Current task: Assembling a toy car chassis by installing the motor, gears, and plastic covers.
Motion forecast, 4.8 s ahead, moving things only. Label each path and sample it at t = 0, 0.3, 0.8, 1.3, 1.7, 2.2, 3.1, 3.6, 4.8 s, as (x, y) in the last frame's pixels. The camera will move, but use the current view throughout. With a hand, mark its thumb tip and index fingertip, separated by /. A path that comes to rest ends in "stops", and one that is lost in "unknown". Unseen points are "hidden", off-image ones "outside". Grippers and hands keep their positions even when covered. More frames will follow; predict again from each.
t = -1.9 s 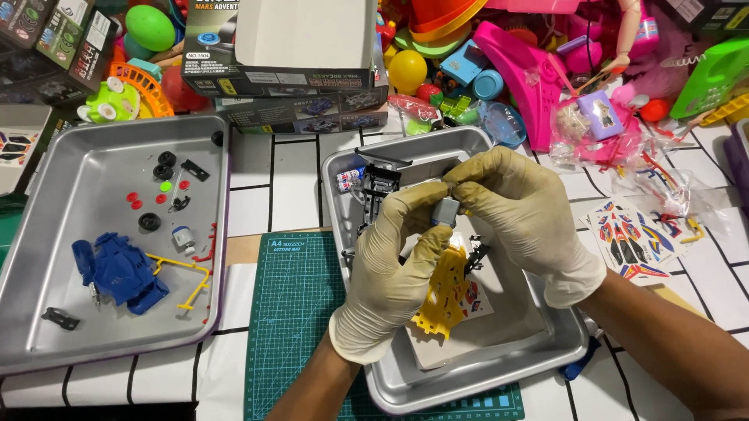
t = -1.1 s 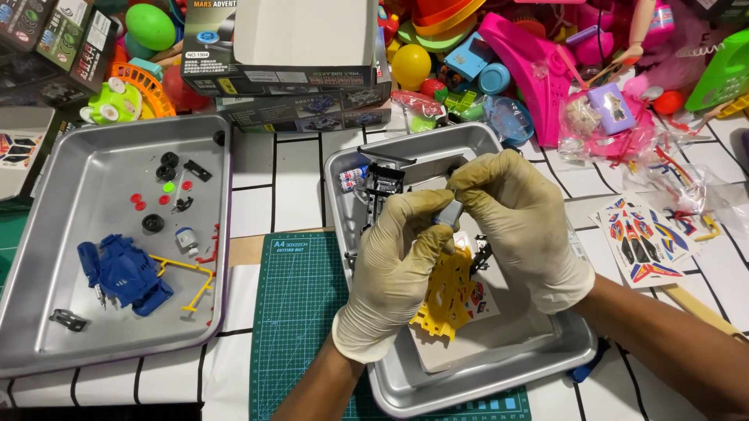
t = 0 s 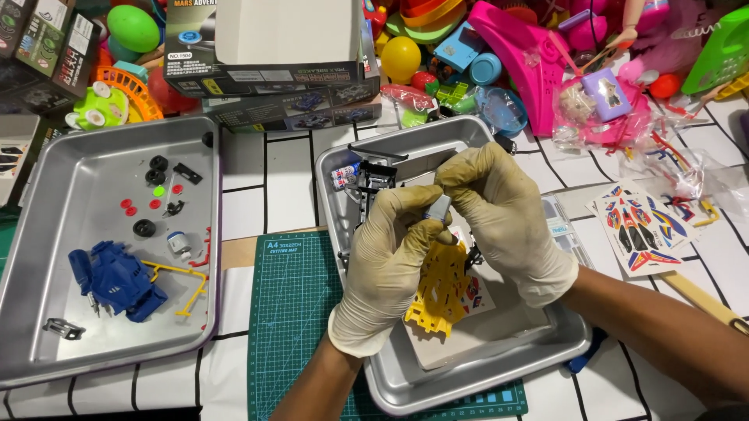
small grey motor with blue end cap: (439, 208) (440, 209) (432, 203) (427, 204) (429, 208) (423, 200) (415, 200) (407, 203) (410, 215)
left hand: (435, 223)/(434, 196) (437, 223)/(436, 196) (435, 218)/(434, 186) (429, 216)/(421, 182) (429, 218)/(425, 183) (417, 206)/(424, 180) (405, 201)/(421, 180) (414, 196)/(433, 169) (444, 242)/(412, 177)
right hand: (448, 182)/(452, 181) (451, 182)/(455, 182) (439, 177)/(440, 172) (440, 179)/(443, 160) (444, 176)/(440, 168) (434, 194)/(438, 177) (431, 202)/(433, 185) (424, 211)/(424, 196) (432, 200)/(419, 198)

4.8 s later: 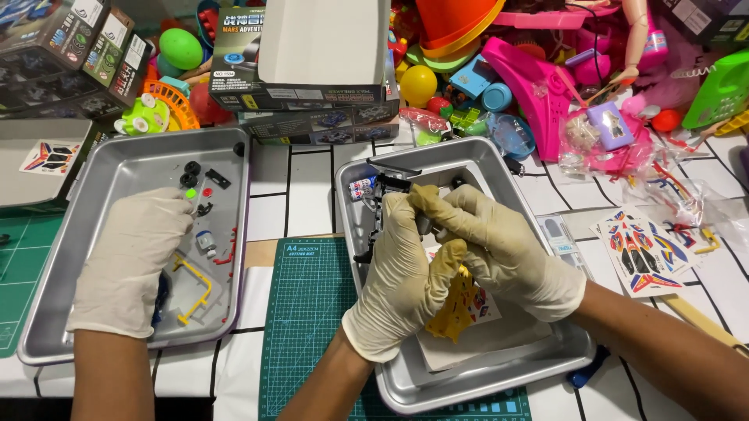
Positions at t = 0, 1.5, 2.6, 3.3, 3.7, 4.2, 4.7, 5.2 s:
small grey motor with blue end cap: (424, 222) hidden hidden (422, 230) (427, 217) (436, 237) (440, 241) (440, 254)
left hand: (455, 244)/(428, 187) (461, 235)/(428, 200) (454, 246)/(433, 208) (475, 256)/(428, 193) (438, 218)/(434, 185) (439, 240)/(429, 169) (469, 269)/(449, 172) (493, 289)/(469, 205)
right hand: (444, 212)/(432, 210) (424, 247)/(420, 234) (431, 236)/(429, 236) (435, 237)/(430, 221) (448, 223)/(434, 195) (449, 261)/(424, 196) (442, 277)/(416, 225) (447, 271)/(436, 259)

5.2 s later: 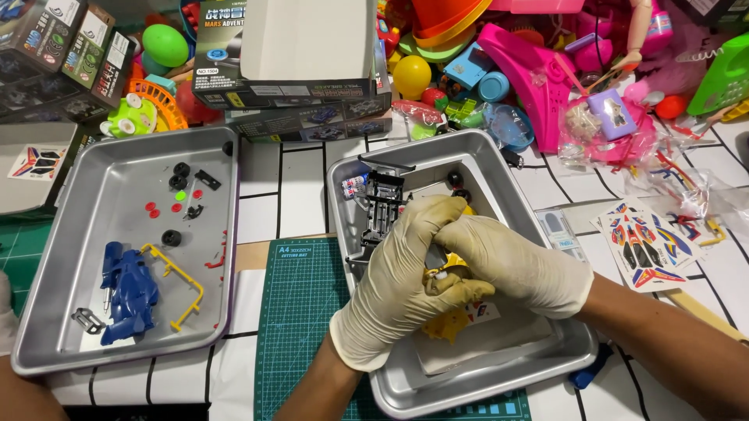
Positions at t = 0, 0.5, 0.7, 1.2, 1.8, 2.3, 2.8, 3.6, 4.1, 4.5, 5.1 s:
small grey motor with blue end cap: (434, 255) (437, 243) (456, 188) (455, 168) (447, 173) (453, 162) (464, 170) (451, 178) (449, 179) (448, 180) (434, 191)
black toy car chassis: (380, 210) (380, 210) (380, 210) (385, 214) (383, 218) (386, 207) (394, 206) (424, 221) (421, 219) (430, 223) (433, 229)
left hand: (487, 293)/(462, 205) (486, 288)/(448, 183) (385, 209)/(392, 163) (388, 217)/(355, 184) (373, 215)/(363, 191) (371, 202)/(359, 173) (392, 214)/(365, 167) (417, 223)/(398, 182) (416, 226)/(396, 184) (420, 222)/(401, 176) (427, 223)/(410, 186)
right hand: (442, 271)/(431, 259) (434, 271)/(404, 215) (444, 223)/(434, 161) (441, 191)/(428, 146) (437, 194)/(420, 152) (451, 195)/(436, 145) (462, 189)/(462, 151) (437, 179)/(435, 161) (441, 192)/(433, 163) (446, 192)/(440, 158) (433, 195)/(431, 167)

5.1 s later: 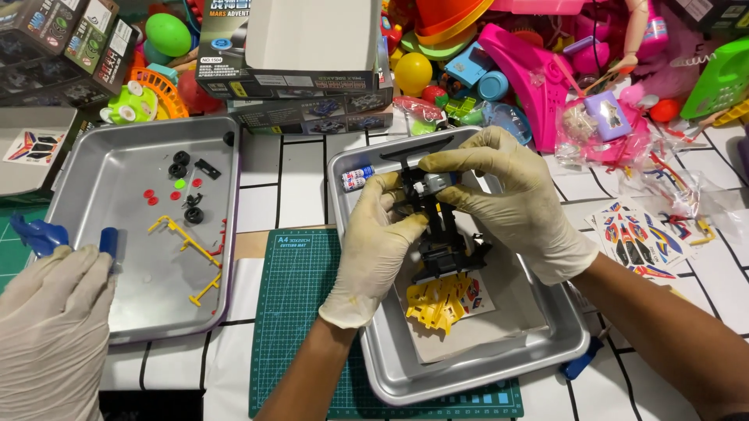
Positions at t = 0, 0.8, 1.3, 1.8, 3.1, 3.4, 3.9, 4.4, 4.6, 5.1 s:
small grey motor with blue end cap: (435, 184) (428, 198) (420, 200) (420, 204) (428, 194) (427, 197) (428, 196) (430, 202) (424, 200) (420, 196)
left hand: (427, 215)/(410, 179) (426, 198)/(408, 172) (422, 198)/(406, 177) (435, 197)/(410, 175) (442, 210)/(412, 171) (438, 214)/(416, 174) (441, 214)/(416, 176) (435, 204)/(417, 171) stops
right hand: (434, 188)/(432, 160) (421, 217)/(416, 179) (436, 189)/(439, 154) (415, 201)/(421, 187) (424, 186)/(425, 176) (429, 185)/(427, 175) (425, 185)/(425, 173) (423, 183)/(418, 173) (412, 194)/(416, 178) (433, 188)/(429, 169)

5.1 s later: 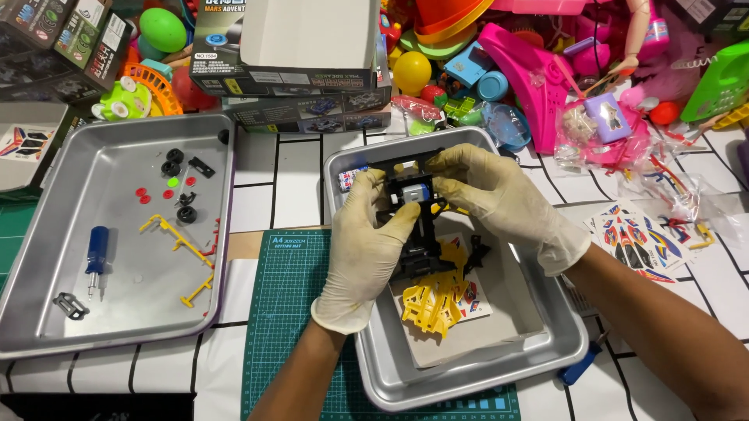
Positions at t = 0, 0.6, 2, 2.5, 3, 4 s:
small grey motor with blue end cap: (415, 194) (378, 182) (432, 202) (427, 208) (361, 173) (369, 176)
black toy car chassis: (418, 223) (388, 207) (429, 231) (434, 235) (378, 194) (385, 200)
left hand: (424, 203)/(401, 169) (383, 186)/(356, 160) (430, 206)/(414, 176) (438, 220)/(415, 184) (370, 175)/(350, 161) (378, 178)/(351, 157)
right hand: (428, 187)/(425, 167) (450, 207)/(441, 193) (436, 201)/(445, 193) (435, 221)/(439, 202) (465, 238)/(464, 228) (457, 249)/(461, 242)

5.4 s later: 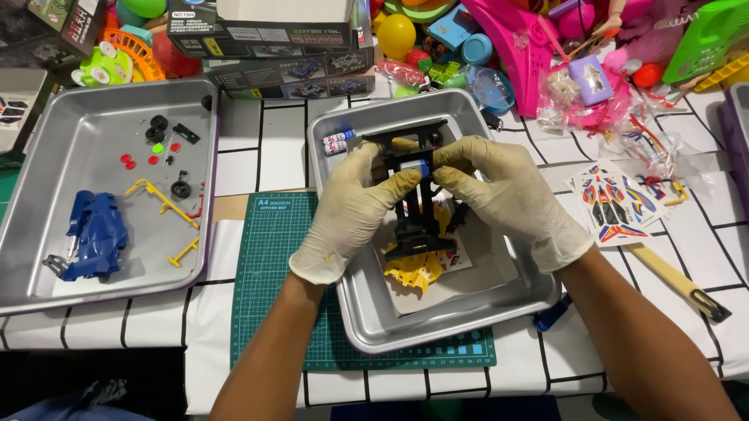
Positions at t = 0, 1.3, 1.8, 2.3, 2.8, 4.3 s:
small grey motor with blue end cap: (414, 170) (426, 159) stops
left hand: (432, 176)/(415, 134) (414, 175)/(425, 139) (407, 178)/(423, 143) stops
right hand: (432, 168)/(431, 162) (431, 163)/(442, 168) (430, 171)/(439, 171) (427, 172)/(435, 169) (431, 173)/(436, 170) (429, 170)/(440, 176)

